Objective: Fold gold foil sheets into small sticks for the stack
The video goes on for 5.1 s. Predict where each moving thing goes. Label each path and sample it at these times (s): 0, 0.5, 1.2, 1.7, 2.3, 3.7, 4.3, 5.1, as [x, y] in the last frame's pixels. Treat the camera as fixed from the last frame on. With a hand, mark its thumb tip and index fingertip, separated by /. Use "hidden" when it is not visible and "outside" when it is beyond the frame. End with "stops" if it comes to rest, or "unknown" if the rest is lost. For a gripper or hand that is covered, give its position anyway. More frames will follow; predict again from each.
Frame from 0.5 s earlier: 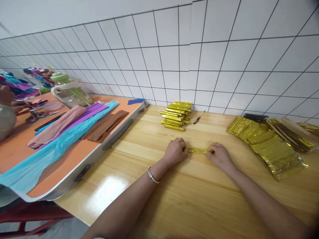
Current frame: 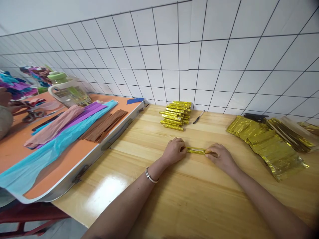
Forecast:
folded gold foil sheet: [196, 151] [196, 152] [196, 151] [196, 150] [205, 153] [205, 149] [206, 149] [206, 152]
left hand: [186, 148]/[184, 151] [186, 148]/[185, 151] [186, 148]/[184, 151] [186, 149]/[184, 150] [203, 158]/[206, 155] [204, 153]/[201, 154] [202, 152]/[202, 151] [202, 151]/[203, 152]
right hand: [207, 154]/[207, 155] [207, 156]/[206, 155] [207, 153]/[207, 156] [207, 153]/[208, 155] [213, 159]/[206, 157] [207, 153]/[209, 150] [209, 153]/[210, 152] [212, 156]/[207, 155]

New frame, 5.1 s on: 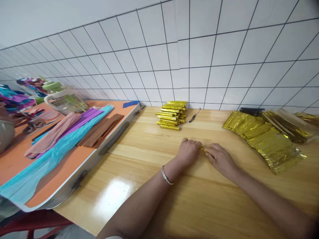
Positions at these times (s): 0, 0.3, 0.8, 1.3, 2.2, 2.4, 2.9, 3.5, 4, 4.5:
folded gold foil sheet: [202, 149] [202, 149] [192, 148] stops
left hand: [198, 149]/[199, 150] [199, 150]/[199, 150] [181, 151]/[182, 151] [182, 151]/[181, 151] [180, 153]/[182, 151] [181, 152]/[181, 152] [181, 149]/[182, 148] [183, 151]/[183, 150] [188, 153]/[190, 151] [186, 153]/[188, 151]
right hand: [208, 153]/[204, 152] [206, 160]/[201, 154] [207, 158]/[201, 155] [207, 158]/[201, 155] [206, 154]/[205, 156] [207, 154]/[205, 155] [205, 151]/[203, 152] [205, 153]/[203, 155] [204, 152]/[201, 152] [202, 153]/[198, 153]

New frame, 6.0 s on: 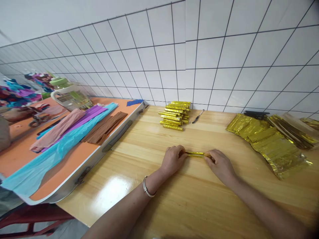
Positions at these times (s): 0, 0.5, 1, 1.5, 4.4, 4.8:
left hand: [186, 154]/[185, 154] [185, 153]/[184, 151] [186, 152]/[186, 152] [186, 155]/[188, 157] [189, 155]/[193, 153] [192, 151]/[193, 153]
right hand: [207, 157]/[206, 158] [207, 155]/[207, 151] [206, 154]/[205, 154] [208, 155]/[205, 157] [211, 153]/[208, 150] [208, 148]/[206, 140]

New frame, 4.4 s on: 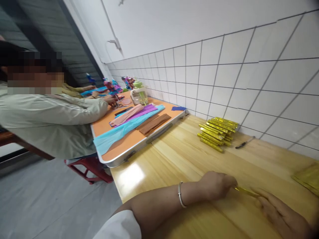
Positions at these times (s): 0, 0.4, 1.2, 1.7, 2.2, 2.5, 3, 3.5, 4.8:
folded gold foil sheet: [245, 191] [245, 189] [266, 183] [264, 188] [268, 189] [267, 189] [266, 189] [259, 187] [258, 191]
left hand: [230, 189]/[235, 189] [235, 186]/[235, 190] [264, 191]/[260, 194] [264, 192]/[259, 201] [264, 188]/[266, 202] [268, 194]/[269, 204] [260, 189]/[258, 197] [255, 186]/[256, 175] [256, 181]/[257, 180]
right hand: [263, 204]/[257, 195] [264, 195]/[258, 182] [270, 186]/[266, 190] [267, 188]/[262, 183] [273, 191]/[264, 187] [273, 192]/[262, 184] [267, 191]/[261, 186] [265, 192]/[257, 180] [259, 195]/[253, 197]

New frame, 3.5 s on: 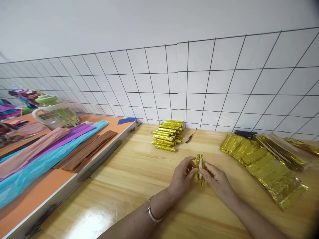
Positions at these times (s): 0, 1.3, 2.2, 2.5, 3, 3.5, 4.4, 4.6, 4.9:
folded gold foil sheet: [199, 169] [198, 172] [197, 174] [198, 174] [199, 175] [196, 175] [196, 175] [195, 173] [194, 173]
left hand: [197, 169]/[196, 160] [195, 166]/[195, 164] [192, 162]/[192, 162] [192, 161]/[191, 162] [191, 162]/[191, 164] [195, 166]/[192, 159] [192, 171]/[193, 173] [189, 169]/[190, 173] [190, 166]/[189, 172]
right hand: [202, 171]/[198, 163] [199, 175]/[198, 179] [200, 172]/[196, 174] [201, 171]/[195, 166] [200, 172]/[197, 169] [197, 173]/[198, 174] [206, 166]/[206, 172] [203, 168]/[203, 169] [201, 172]/[198, 167]

